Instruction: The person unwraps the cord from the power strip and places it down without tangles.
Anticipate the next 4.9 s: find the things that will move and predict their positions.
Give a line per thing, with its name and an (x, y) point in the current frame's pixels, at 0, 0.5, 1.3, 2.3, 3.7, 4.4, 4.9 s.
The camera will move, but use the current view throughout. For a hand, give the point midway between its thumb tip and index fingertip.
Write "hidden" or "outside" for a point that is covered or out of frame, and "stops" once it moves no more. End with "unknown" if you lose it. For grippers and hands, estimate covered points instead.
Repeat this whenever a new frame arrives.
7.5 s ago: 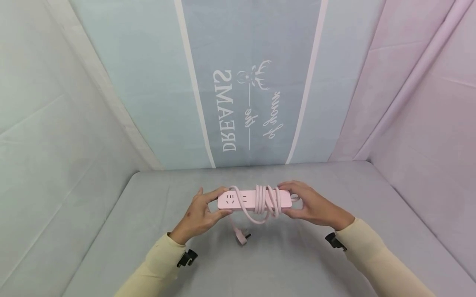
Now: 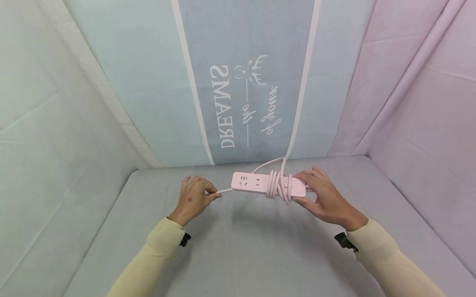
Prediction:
left hand: (221, 197) (220, 192) (216, 186) (212, 184) (216, 203) (223, 201) (221, 206)

